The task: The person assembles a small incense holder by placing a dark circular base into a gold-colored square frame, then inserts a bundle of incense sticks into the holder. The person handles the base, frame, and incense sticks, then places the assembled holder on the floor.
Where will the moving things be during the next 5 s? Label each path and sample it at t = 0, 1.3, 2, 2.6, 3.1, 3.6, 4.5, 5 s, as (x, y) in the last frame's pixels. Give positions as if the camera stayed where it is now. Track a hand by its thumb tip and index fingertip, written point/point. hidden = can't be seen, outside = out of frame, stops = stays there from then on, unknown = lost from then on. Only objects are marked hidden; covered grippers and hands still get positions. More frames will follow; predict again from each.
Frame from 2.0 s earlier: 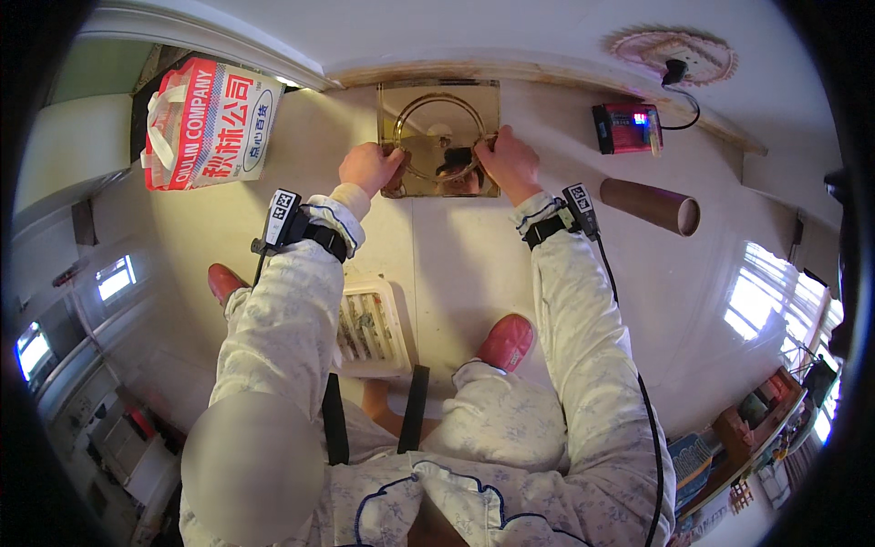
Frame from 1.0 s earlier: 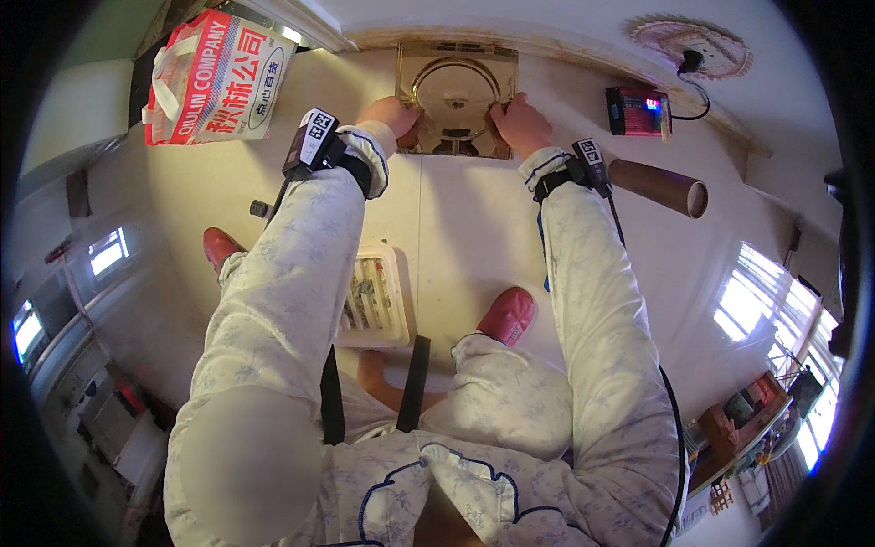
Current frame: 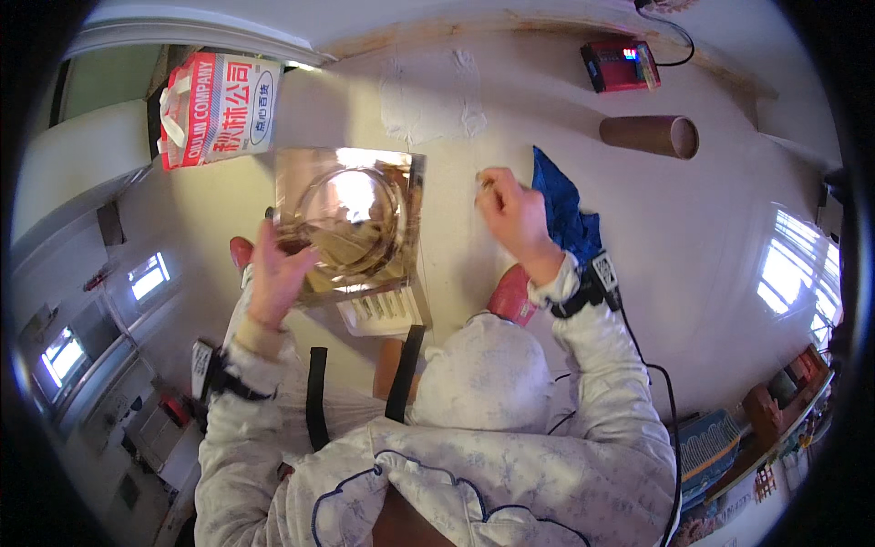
gold square frame: (349, 223) (328, 297) (332, 297) (338, 303) (340, 296) (342, 264) (435, 110) (437, 99)
thin white cloth: (431, 96) (403, 108) (402, 108) (406, 113) (410, 103) (406, 102) hidden hidden
left hand: (313, 248)/(298, 224) (271, 334)/(256, 307) (274, 334)/(260, 309) (278, 337)/(266, 312) (283, 332)/(269, 303) (282, 305)/(263, 276) (386, 116)/(375, 125) (384, 99)/(369, 113)
right hand: (479, 191)/(476, 177) (420, 158)/(405, 142) (410, 161)/(396, 147) (424, 164)/(411, 148) (460, 153)/(449, 136) (444, 166)/(434, 155) (459, 94)/(483, 96) (457, 85)/(483, 88)

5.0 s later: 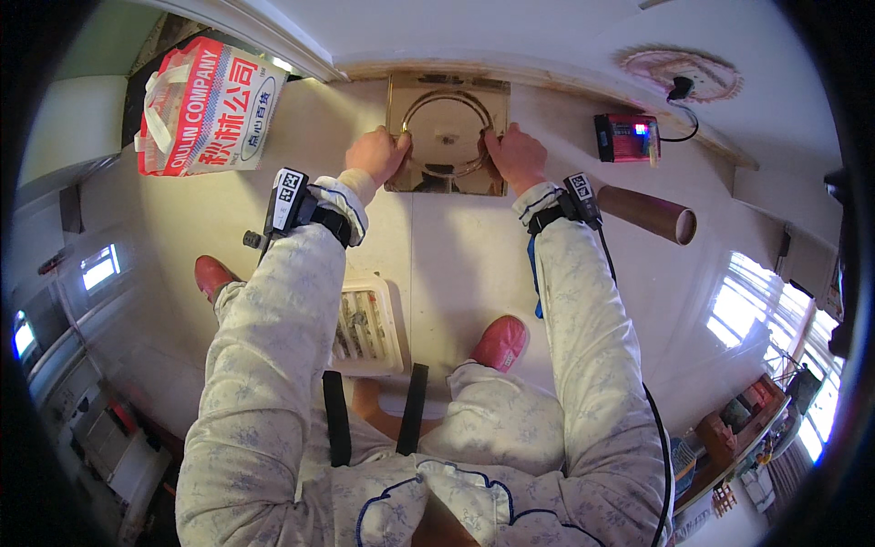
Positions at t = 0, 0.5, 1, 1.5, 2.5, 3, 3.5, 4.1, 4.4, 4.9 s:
left hand: (408, 135)/(385, 146) (411, 132)/(388, 144) (381, 147)/(359, 149) (263, 464)/(242, 433) (248, 439)/(240, 435) (215, 535)/(236, 527) (176, 529)/(178, 515) (195, 484)/(176, 464) (206, 485)/(187, 464) (202, 485)/(190, 474)
right hand: (488, 133)/(510, 139) (488, 129)/(512, 130) (498, 163)/(520, 146) (407, 222)/(394, 169) (533, 440)/(529, 425) (568, 472)/(560, 463) (547, 519)/(541, 504) (363, 529)/(353, 512) (383, 529)/(376, 509) (365, 535)/(358, 516)

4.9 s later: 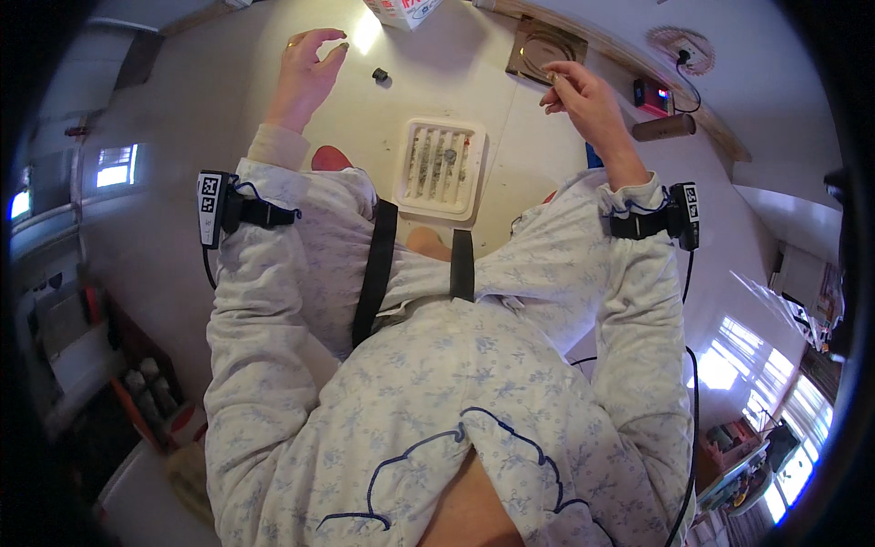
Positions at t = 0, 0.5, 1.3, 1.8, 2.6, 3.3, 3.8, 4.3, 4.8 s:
small dark cylindrical base: (380, 75) (380, 75) (379, 71) (390, 75) (401, 79) (423, 128) (436, 126) stops
left hand: (343, 48)/(341, 36) (351, 48)/(351, 35) (374, 44)/(373, 53) (386, 47)/(394, 56) (416, 26)/outside (413, 81)/(404, 40) stops
right hand: (553, 77)/(543, 73) (545, 81)/(535, 76) (541, 6)/outside outside outside (440, 40)/(428, 40) (437, 36)/(414, 49) stops

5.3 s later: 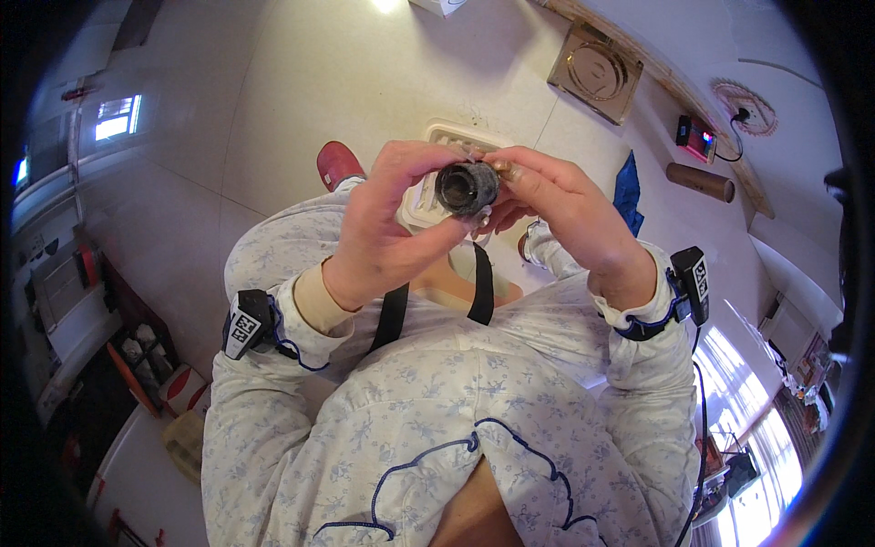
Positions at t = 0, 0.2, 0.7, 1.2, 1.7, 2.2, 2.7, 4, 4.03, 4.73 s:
small dark cylindrical base: (465, 187) (464, 182) (434, 150) (474, 149) (468, 137) (466, 132) (453, 159) (548, 137) (555, 144) (558, 206)
left hand: (458, 220)/(454, 161) (466, 214)/(459, 151) (408, 184)/(396, 134) (310, 149)/(305, 108) (277, 135)/(280, 99) (307, 128)/(311, 99) (327, 170)/(335, 134) (416, 168)/(431, 134) (422, 171)/(435, 136) (440, 176)/(451, 150)
right hand: (508, 172)/(472, 167) (500, 174)/(466, 168) (445, 155)/(443, 139) (469, 157)/(477, 142) (464, 147)/(474, 134) (474, 128)/(469, 131) (466, 157)/(459, 156) (546, 155)/(555, 131) (557, 163)/(565, 137) (565, 237)/(563, 169)

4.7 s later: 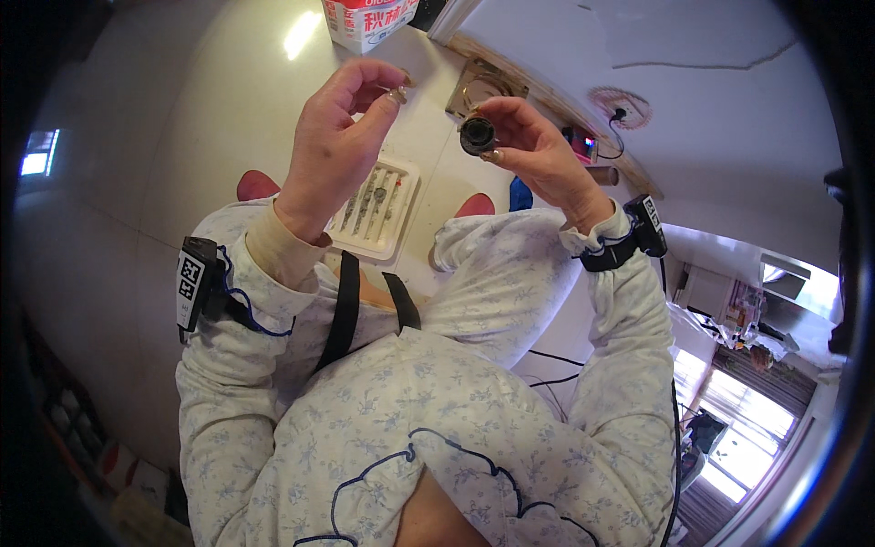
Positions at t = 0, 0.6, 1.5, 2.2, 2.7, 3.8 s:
small dark cylindrical base: (477, 135) (444, 156) (405, 148) (399, 174) (398, 155) (411, 136)
left hand: (394, 97)/(401, 82) (435, 187)/(437, 125) (404, 173)/(407, 134) (392, 192)/(389, 168) (399, 178)/(398, 141) (398, 170)/(389, 119)
right hand: (487, 157)/(477, 109) (460, 164)/(446, 135) (430, 146)/(422, 135) (406, 170)/(409, 161) (427, 132)/(419, 134) (436, 122)/(406, 125)

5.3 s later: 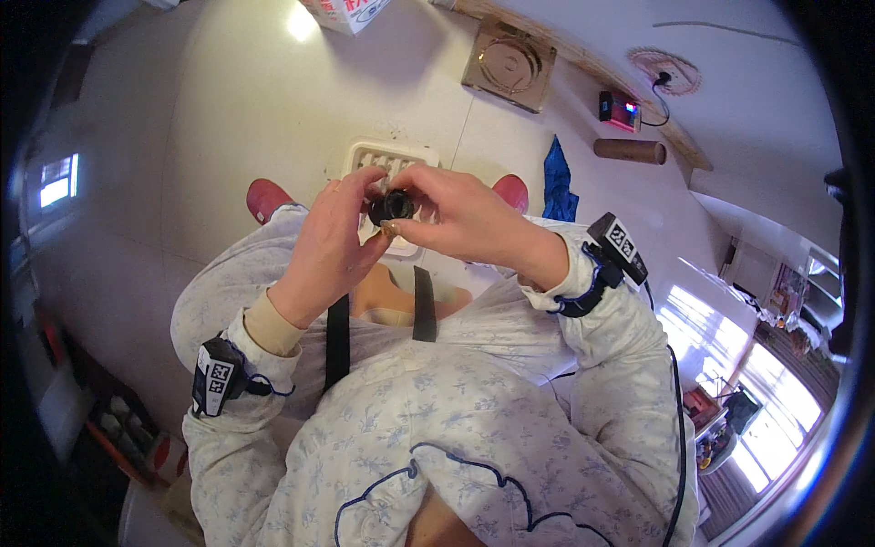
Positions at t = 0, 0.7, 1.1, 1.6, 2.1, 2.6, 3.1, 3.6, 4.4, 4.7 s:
small dark cylindrical base: (392, 208) (418, 225) (507, 99) (514, 22) (495, 13) (494, 26) stops
brown incense tube: (630, 152) (630, 152) (630, 152) (630, 152) (630, 152) (630, 152) (630, 152) (639, 157) (529, 83) (369, 83)
left hand: (382, 232)/(380, 176) (399, 255)/(414, 210) (431, 246)/(449, 201) (434, 209)/(451, 163) (438, 174)/(449, 137) (474, 173)/(486, 158) (489, 179)/(486, 168) (485, 201)/(477, 185) (454, 193)/(448, 104) (382, 162)/(319, 94)
right hand: (394, 227)/(393, 193) (418, 254)/(415, 226) (550, 127)/(546, 96) (518, 18)/(526, 18) (498, 8)/(511, 6) (614, 147)/(614, 156) (647, 138)/(666, 129) (666, 161)/(682, 156) (605, 171)/(651, 74) (526, 47)/(510, 42)

